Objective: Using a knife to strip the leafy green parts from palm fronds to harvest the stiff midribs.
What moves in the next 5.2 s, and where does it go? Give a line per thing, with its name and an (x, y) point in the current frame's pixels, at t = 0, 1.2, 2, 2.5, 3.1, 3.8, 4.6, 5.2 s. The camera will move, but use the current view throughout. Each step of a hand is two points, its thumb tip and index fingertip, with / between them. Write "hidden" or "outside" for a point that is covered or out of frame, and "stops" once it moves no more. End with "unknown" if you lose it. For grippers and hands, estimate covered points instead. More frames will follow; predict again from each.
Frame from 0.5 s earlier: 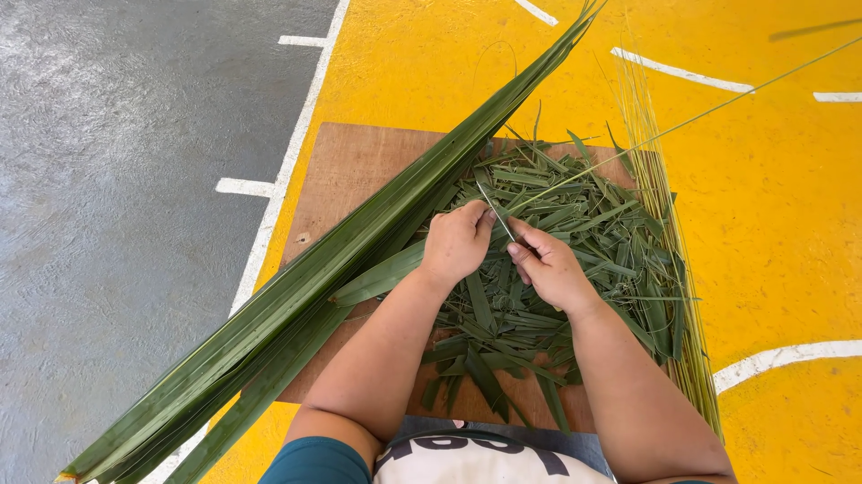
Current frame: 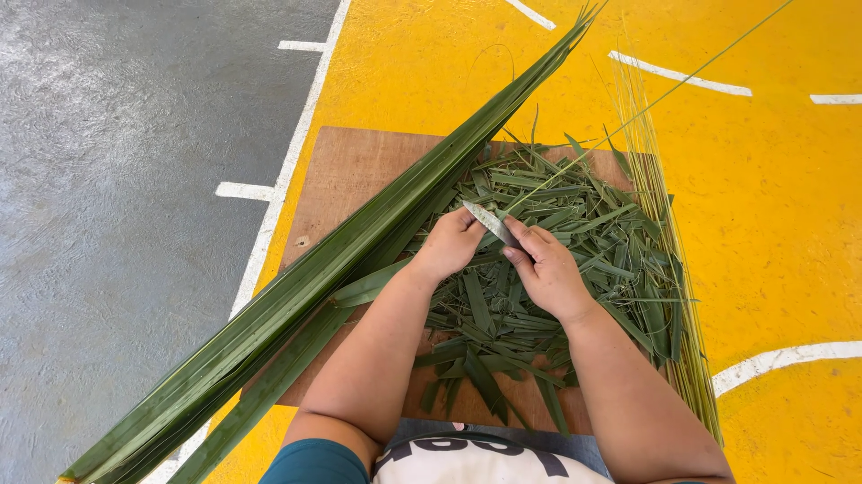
knife with yellow handle: (509, 238) (612, 197) (594, 203) (524, 238) (515, 237) (517, 233) (573, 201) (515, 241)
single palm leaflet with midrib: (519, 203) (524, 218) (551, 214) (527, 190) (526, 187) (522, 178) (528, 200) (517, 189)
left hand: (486, 219)/(494, 219) (501, 226)/(494, 231) (518, 237)/(488, 238) (503, 217)/(475, 226) (497, 213)/(483, 224) (495, 212)/(490, 227) (504, 218)/(490, 226) (479, 214)/(475, 216)
right hand: (506, 252)/(505, 218) (601, 203)/(605, 183) (597, 204)/(583, 184) (521, 242)/(508, 218) (516, 247)/(510, 215) (516, 249)/(512, 210) (565, 214)/(578, 185) (517, 256)/(512, 229)

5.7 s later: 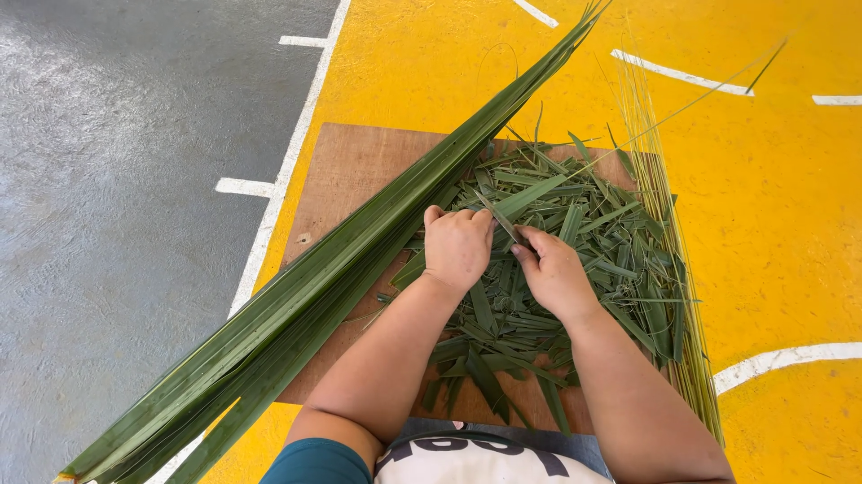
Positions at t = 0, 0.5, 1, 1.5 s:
knife with yellow handle: (513, 233) (562, 206) (513, 237) (518, 228)
right hand: (515, 249)/(517, 229) (559, 223)/(563, 215) (515, 250)/(505, 237) (519, 243)/(523, 220)

